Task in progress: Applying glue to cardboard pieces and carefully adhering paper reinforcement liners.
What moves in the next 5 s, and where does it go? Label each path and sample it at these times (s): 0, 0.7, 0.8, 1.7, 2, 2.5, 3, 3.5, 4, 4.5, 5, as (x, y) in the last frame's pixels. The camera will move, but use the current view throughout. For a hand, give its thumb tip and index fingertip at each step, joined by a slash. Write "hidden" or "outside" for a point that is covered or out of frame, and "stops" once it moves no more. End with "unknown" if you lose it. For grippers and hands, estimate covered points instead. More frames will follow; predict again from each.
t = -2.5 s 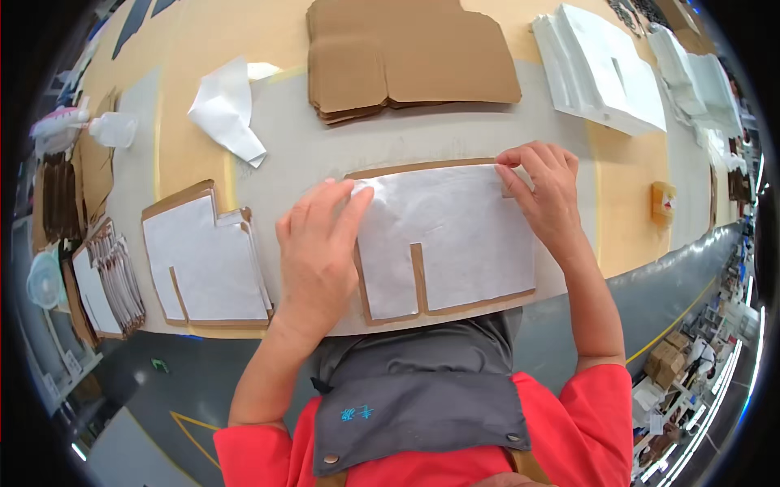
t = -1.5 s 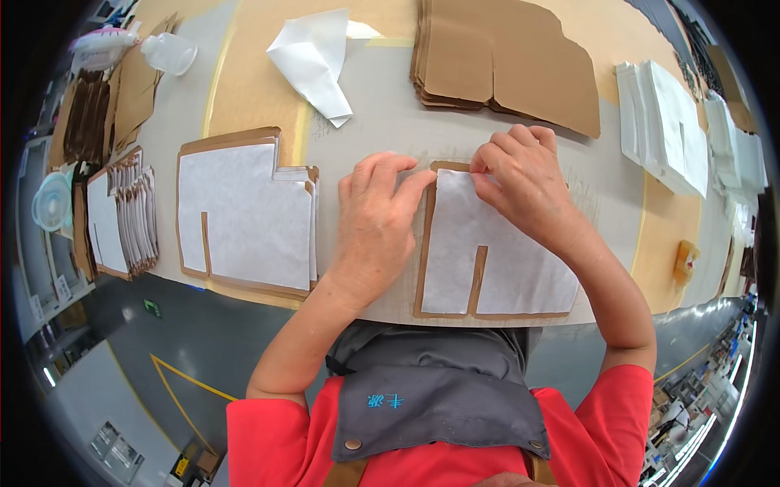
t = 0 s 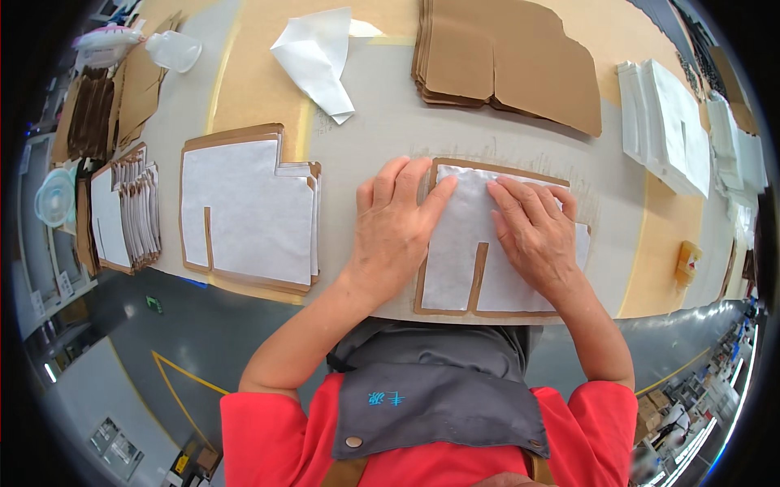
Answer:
left hand: (418, 210)/(448, 181) (410, 201)/(454, 177) (409, 203)/(455, 178) (426, 263)/(465, 247) (422, 261)/(463, 246) (420, 261)/(469, 249) (430, 274)/(470, 269) (437, 287)/(475, 280) (376, 283)/(419, 266) (401, 284)/(441, 269) (436, 257)/(465, 236)
right hand: (501, 215)/(495, 188) (468, 232)/(487, 176) (464, 236)/(482, 178) (489, 285)/(483, 260) (494, 287)/(491, 261) (511, 278)/(504, 259) (508, 295)/(499, 282) (503, 312)/(495, 301) (464, 325)/(458, 297) (465, 324)/(459, 300) (490, 281)/(497, 243)

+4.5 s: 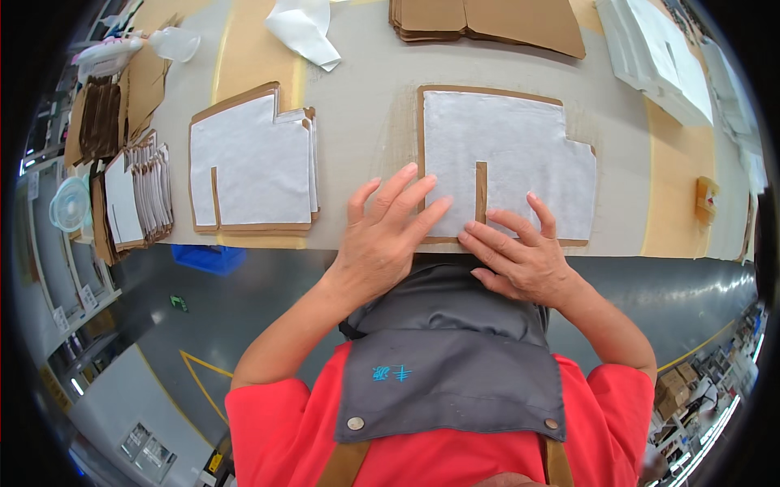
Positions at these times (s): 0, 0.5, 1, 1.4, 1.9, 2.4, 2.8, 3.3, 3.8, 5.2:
left hand: (406, 224)/(444, 202) (439, 193)/(465, 168) (447, 190)/(473, 160) (456, 159)/(458, 109) (451, 142)/(445, 90) (428, 145)/(424, 93) (462, 235)/(476, 181) (452, 254)/(464, 200) unknown
right hand: (479, 267)/(469, 237) (499, 216)/(499, 173) (514, 211)/(518, 175) (448, 179)/(474, 115) (490, 148)/(525, 93) (493, 175)/(525, 115) (478, 246)/(497, 177) (479, 273)/(500, 203) (572, 227)/(609, 185) (554, 95)/(555, 76)

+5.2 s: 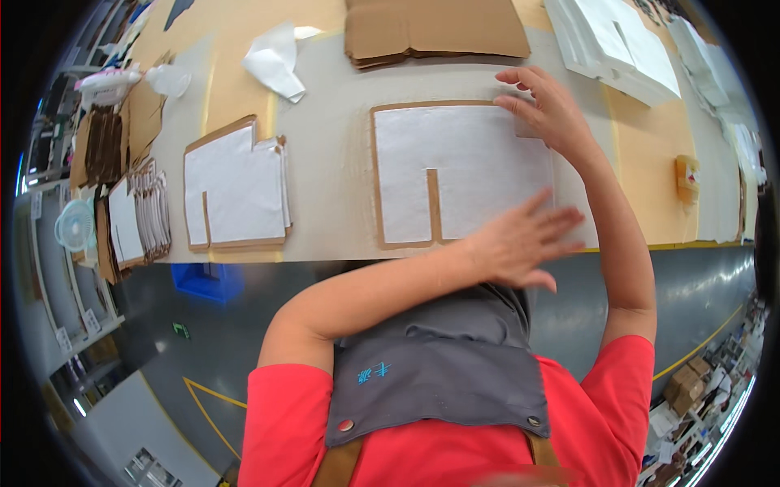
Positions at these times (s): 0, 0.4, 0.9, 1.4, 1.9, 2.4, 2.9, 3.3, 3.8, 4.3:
left hand: (554, 288)/(580, 239) (471, 269)/(480, 199) (466, 305)/(485, 251) (402, 274)/(408, 242) (400, 252)/(426, 235) (410, 243)/(427, 217) (390, 248)/(423, 233) (390, 254)/(425, 237) (389, 259)/(425, 238) (389, 262)/(423, 245)
right hand: (505, 97)/(506, 79) (491, 112)/(502, 98) (491, 116)/(508, 105) (502, 129)/(521, 112) (513, 129)/(528, 120) (513, 131)/(528, 122) (514, 138)/(526, 126) stops

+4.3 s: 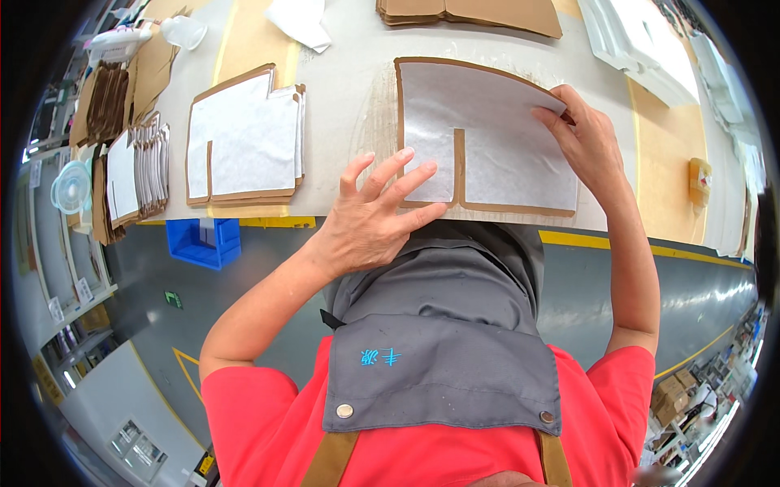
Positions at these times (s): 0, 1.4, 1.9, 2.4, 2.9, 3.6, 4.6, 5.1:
brown cardboard piece with white paper liner: (484, 134) (531, 144) (522, 139) stops
left hand: (402, 226)/(441, 209) (377, 190)/(404, 164) (411, 177)/(451, 154) (410, 178)/(452, 158) (407, 176)/(453, 157) (411, 170)/(451, 154) (423, 173)/(453, 155) (422, 171)/(453, 153)
right hand: (539, 112)/(552, 102) (585, 149)/(584, 143) (527, 163)/(505, 135) (506, 171)/(474, 149) (500, 161)/(472, 140) (473, 146)/(478, 140) (475, 144)/(485, 139) (474, 146)/(485, 138)

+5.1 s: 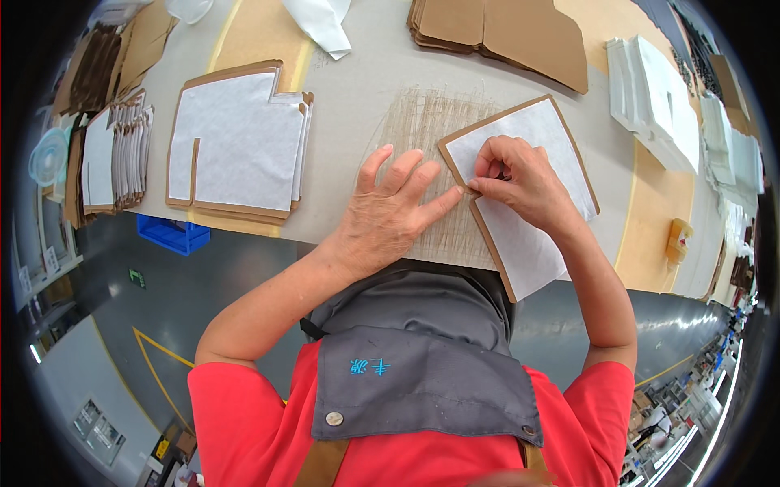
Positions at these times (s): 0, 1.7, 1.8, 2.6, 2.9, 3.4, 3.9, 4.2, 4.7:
brown cardboard piece with white paper liner: (524, 192) (510, 185) (517, 187) (485, 166) (477, 167) (478, 165) (480, 167) (484, 167) (499, 155)
left hand: (420, 205)/(455, 193) (396, 192)/(450, 183) (388, 182)/(437, 159) (394, 201)/(393, 161) (375, 223)/(420, 213) (373, 231)/(425, 226) (399, 234)/(447, 226) (364, 205)/(405, 182) (422, 176)/(426, 141)
right hand: (476, 187)/(488, 181) (563, 170)/(575, 165) (569, 177)/(580, 173) (503, 114)/(518, 105) (499, 116)/(508, 102) (518, 121)/(523, 107) (551, 143)/(555, 141) (543, 157)/(559, 159) (577, 144)/(570, 127)

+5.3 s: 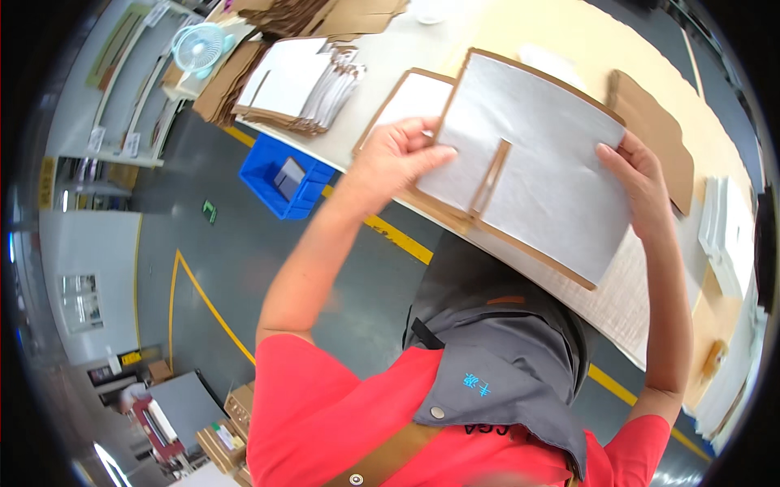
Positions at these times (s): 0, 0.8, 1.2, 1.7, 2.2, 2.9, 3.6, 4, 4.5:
brown cardboard piece with white paper liner: (526, 166) (445, 140) stops
plain brown cardboard piece: (652, 128) (652, 128) (652, 128) (647, 132) (653, 136) (700, 193) (613, 259) (617, 263) (616, 265)
left hand: (451, 156)/(455, 130) (608, 347)/(598, 336) (674, 449)/(658, 482) (698, 385)/(682, 441) (656, 269)/(656, 289) (705, 183)/(719, 176) (579, 224)/(593, 187) (572, 224)/(586, 207) (577, 279)/(598, 230)
right hand: (598, 147)/(588, 137) (635, 137)/(638, 126) (628, 152)/(630, 147) (625, 148)/(626, 147) (624, 148)/(624, 151) (719, 223)/(728, 215) (652, 281)/(660, 266) (661, 289)/(677, 278) (711, 350)/(711, 356)

